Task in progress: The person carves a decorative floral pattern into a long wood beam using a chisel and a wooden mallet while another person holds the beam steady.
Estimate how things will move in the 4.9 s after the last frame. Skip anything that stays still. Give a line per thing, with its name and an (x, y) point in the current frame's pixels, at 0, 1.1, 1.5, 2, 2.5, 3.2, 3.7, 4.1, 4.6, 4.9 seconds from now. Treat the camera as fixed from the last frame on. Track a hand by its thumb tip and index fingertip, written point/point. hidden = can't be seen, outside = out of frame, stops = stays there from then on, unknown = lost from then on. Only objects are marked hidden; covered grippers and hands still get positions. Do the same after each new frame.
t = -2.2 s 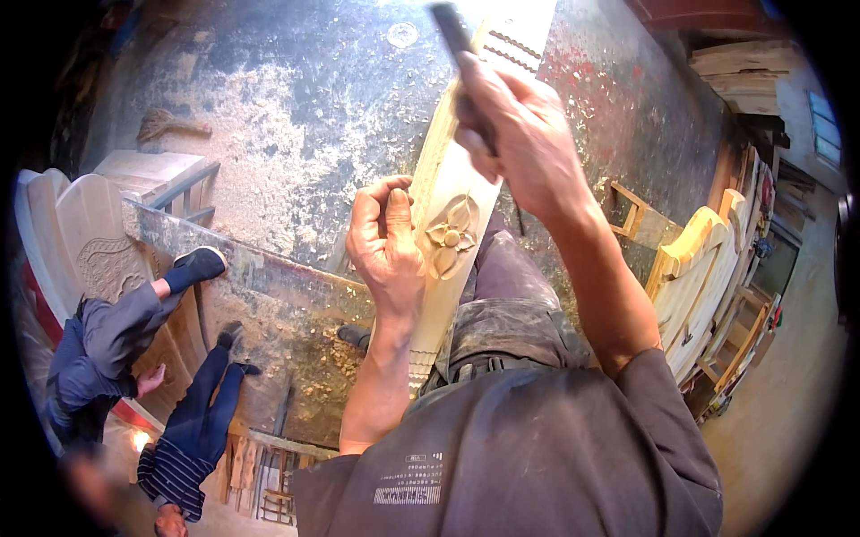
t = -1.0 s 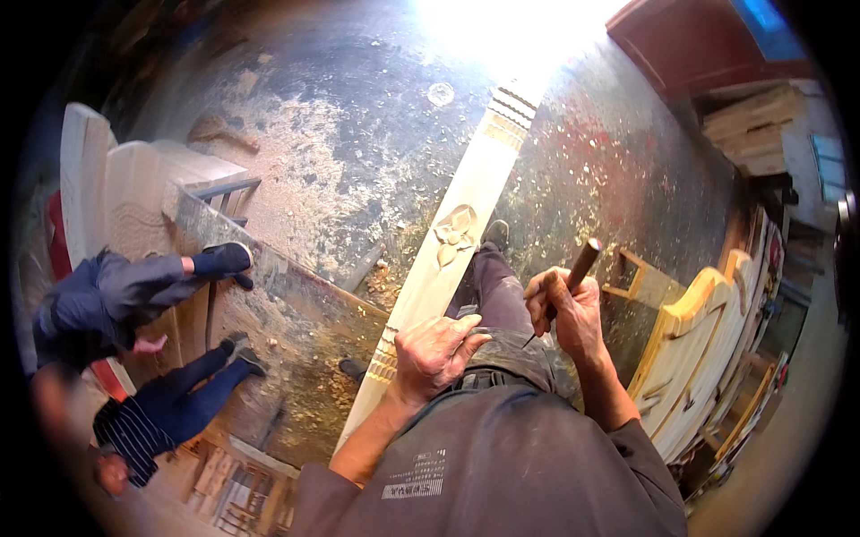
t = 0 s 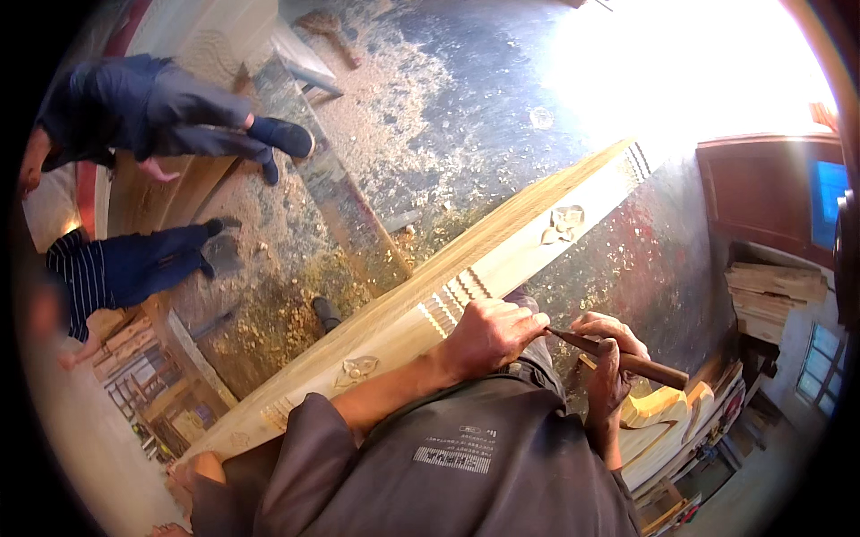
wooden-handled chisel: (611, 354) (497, 402) (451, 416) (444, 403) (444, 398) (444, 394) (448, 393) (446, 393) (448, 406) (444, 408)
left hand: (538, 333)/(542, 322) (432, 382)/(415, 375) (395, 383)/(392, 374) (391, 380)/(391, 374) (387, 380)/(389, 371) (389, 382)/(392, 373) stops
right hand: (605, 337)/(584, 328) (471, 396)/(459, 387) (431, 424)/(420, 404) (458, 419)/(451, 390) (463, 407)/(445, 389) (461, 399)/(445, 387) (466, 398)/(448, 386) (462, 395)/(444, 386) (459, 414)/(443, 399) (456, 416)/(440, 399)

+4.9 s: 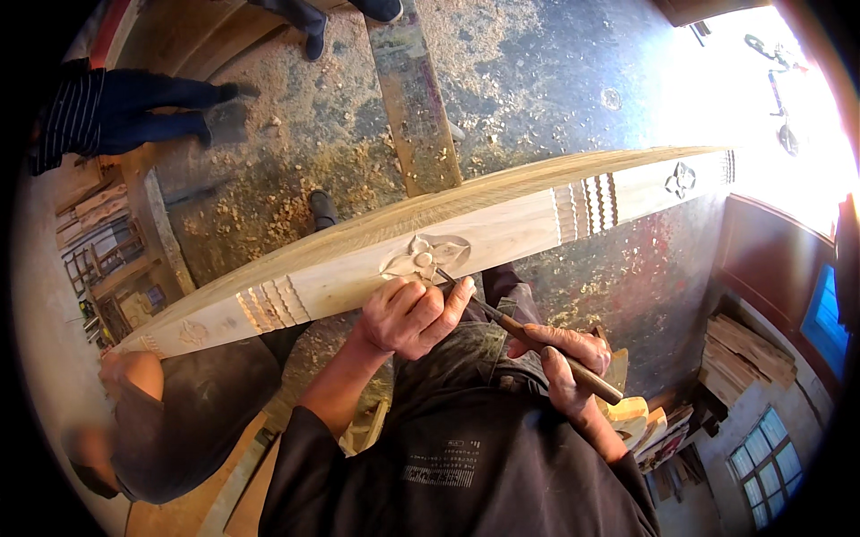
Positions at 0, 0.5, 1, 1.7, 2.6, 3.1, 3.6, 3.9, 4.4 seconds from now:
wooden-handled chisel: (531, 338) (528, 336) (528, 341) (530, 324) (521, 342) (519, 336) (624, 185) (504, 148) (473, 137)
left hand: (449, 295)/(465, 280) (450, 290)/(464, 276) (451, 290)/(463, 275) (452, 285)/(463, 272) (453, 288)/(461, 279) (453, 287)/(459, 278) (450, 232)/(444, 205) (452, 219)/(460, 186) (453, 213)/(446, 204)
right hand: (546, 352)/(525, 325) (543, 349)/(523, 323) (534, 349)/(521, 326) (542, 333)/(524, 314) (522, 354)/(517, 329) (523, 353)/(514, 320) (614, 156)/(569, 149) (580, 29)/(507, 80) (530, 23)/(461, 65)

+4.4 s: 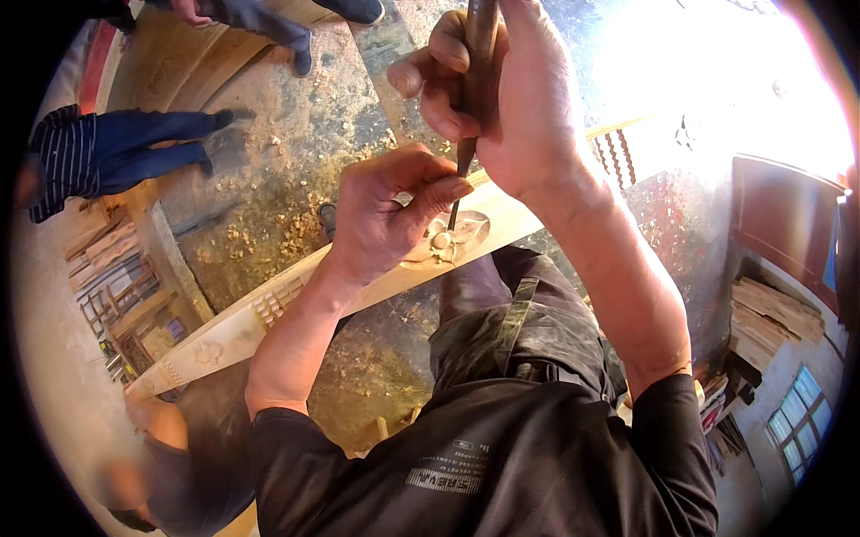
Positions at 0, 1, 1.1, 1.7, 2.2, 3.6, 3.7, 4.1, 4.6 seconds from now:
wooden-handled chisel: (474, 102) (471, 112) (471, 112) (477, 118) (487, 118) (477, 127) (479, 125) (479, 121) (502, 115)
left hand: (466, 187)/(457, 180) (458, 189)/(458, 176) (458, 188)/(458, 175) (465, 182)/(464, 174) (468, 189)/(462, 185) (462, 188)/(465, 179) (462, 187)/(466, 178) (473, 181)/(467, 177) (439, 150)/(447, 167)
right hand: outside/(449, 30) outside/(460, 50) outside/(459, 54) outside/(478, 54) outside/(484, 50) outside/(474, 67) outside/(474, 56) (528, 7)/(476, 52) outside/(469, 25)

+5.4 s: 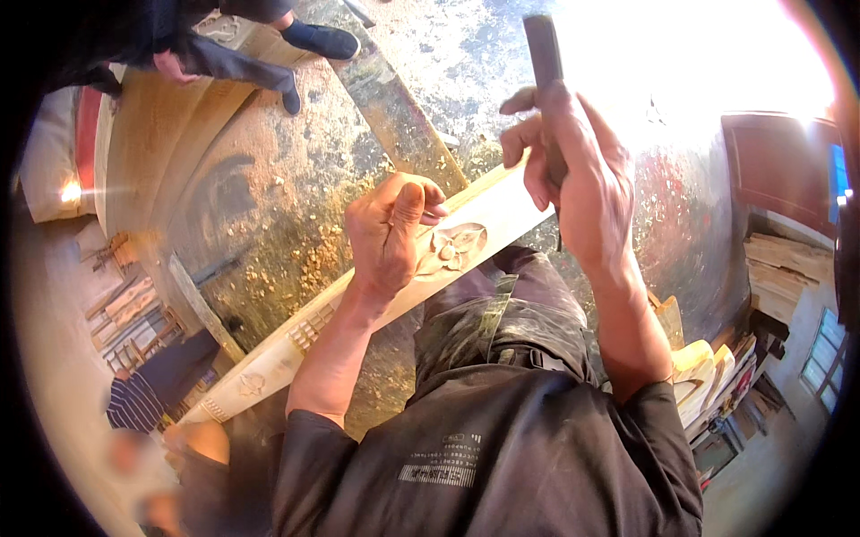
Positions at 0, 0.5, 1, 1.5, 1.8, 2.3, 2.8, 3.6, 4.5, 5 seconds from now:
wooden-handled chisel: (554, 141) (371, 321) (347, 256) (320, 243) (322, 238) (323, 236) (325, 237) (321, 233) (326, 230) (317, 261)
left hand: (416, 183)/(437, 197) (389, 169)/(428, 185) (366, 252)/(385, 239) (381, 366)/(389, 234) (384, 363)/(388, 236) (389, 352)/(397, 243) (393, 348)/(396, 241) (391, 335)/(393, 241) (392, 320)/(383, 236) (384, 347)/(383, 244)
right hand: (551, 87)/(507, 113) (331, 327)/(353, 292) (290, 259)/(291, 221) (259, 258)/(264, 233) (249, 244)/(260, 222) (250, 237)/(268, 222) (248, 239)/(272, 226) (250, 233)/(269, 217) (262, 231)/(276, 211) (270, 282)/(261, 241)

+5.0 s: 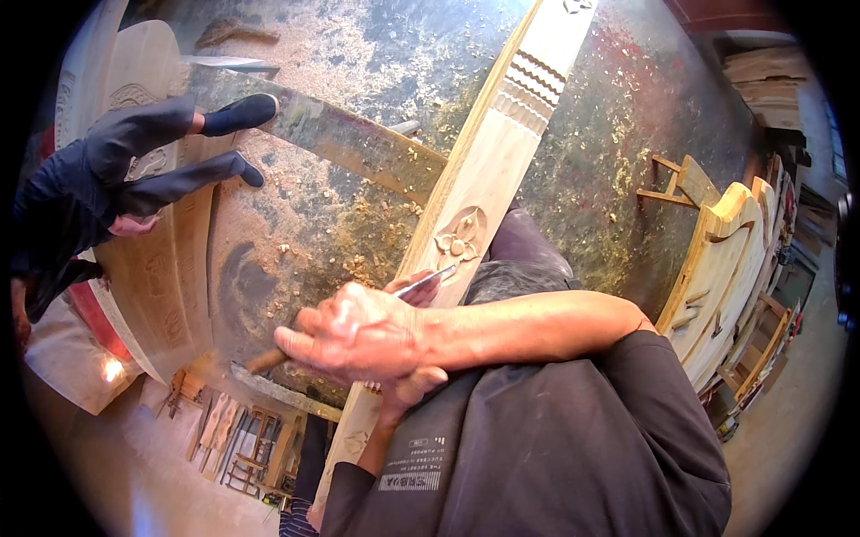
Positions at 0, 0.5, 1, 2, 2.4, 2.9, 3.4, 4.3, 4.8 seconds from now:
wooden-handled chisel: (349, 320) (349, 308) (345, 302) (556, 224) (651, 279) (591, 304) (536, 347) (505, 332) (502, 329)
left hand: (444, 365)/(397, 269) (430, 353)/(377, 262) (436, 347)/(378, 260) (470, 287)/(453, 262) (509, 330)/(504, 300) (469, 295)/(478, 275) (486, 293)/(492, 281) (477, 296)/(488, 280) (477, 295)/(488, 280)
right hand: (321, 359)/(294, 332) (314, 352)/(298, 326) (302, 342)/(287, 316) (525, 225)/(525, 225) (671, 260)/(613, 275) (551, 319)/(538, 282) (538, 392)/(548, 354) (524, 381)/(518, 332) (524, 379)/(515, 331)

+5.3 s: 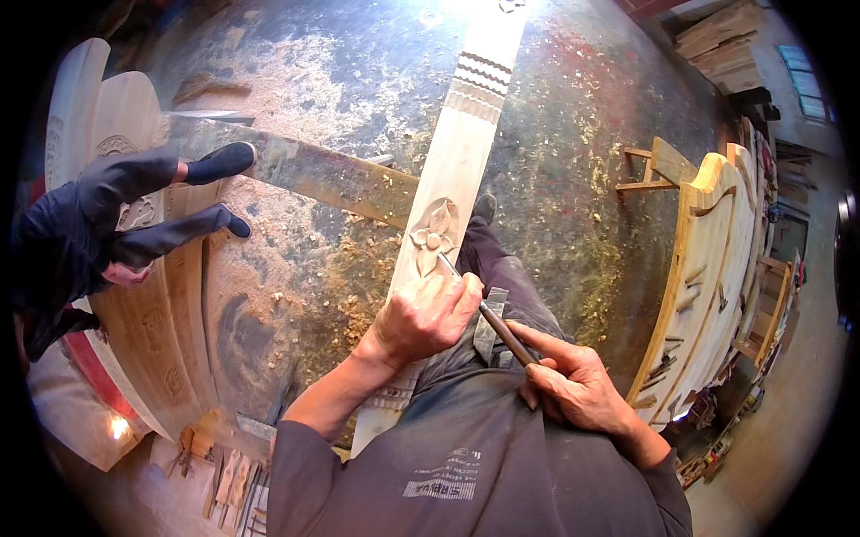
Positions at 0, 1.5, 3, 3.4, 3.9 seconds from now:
left hand: (465, 294)/(469, 278) (469, 292)/(463, 289) (474, 293)/(468, 289) (471, 290)/(463, 285) (476, 302)/(469, 300)
right hand: (529, 368)/(509, 323) (514, 372)/(498, 326) (522, 374)/(500, 326) (509, 370)/(490, 324) (527, 384)/(510, 336)

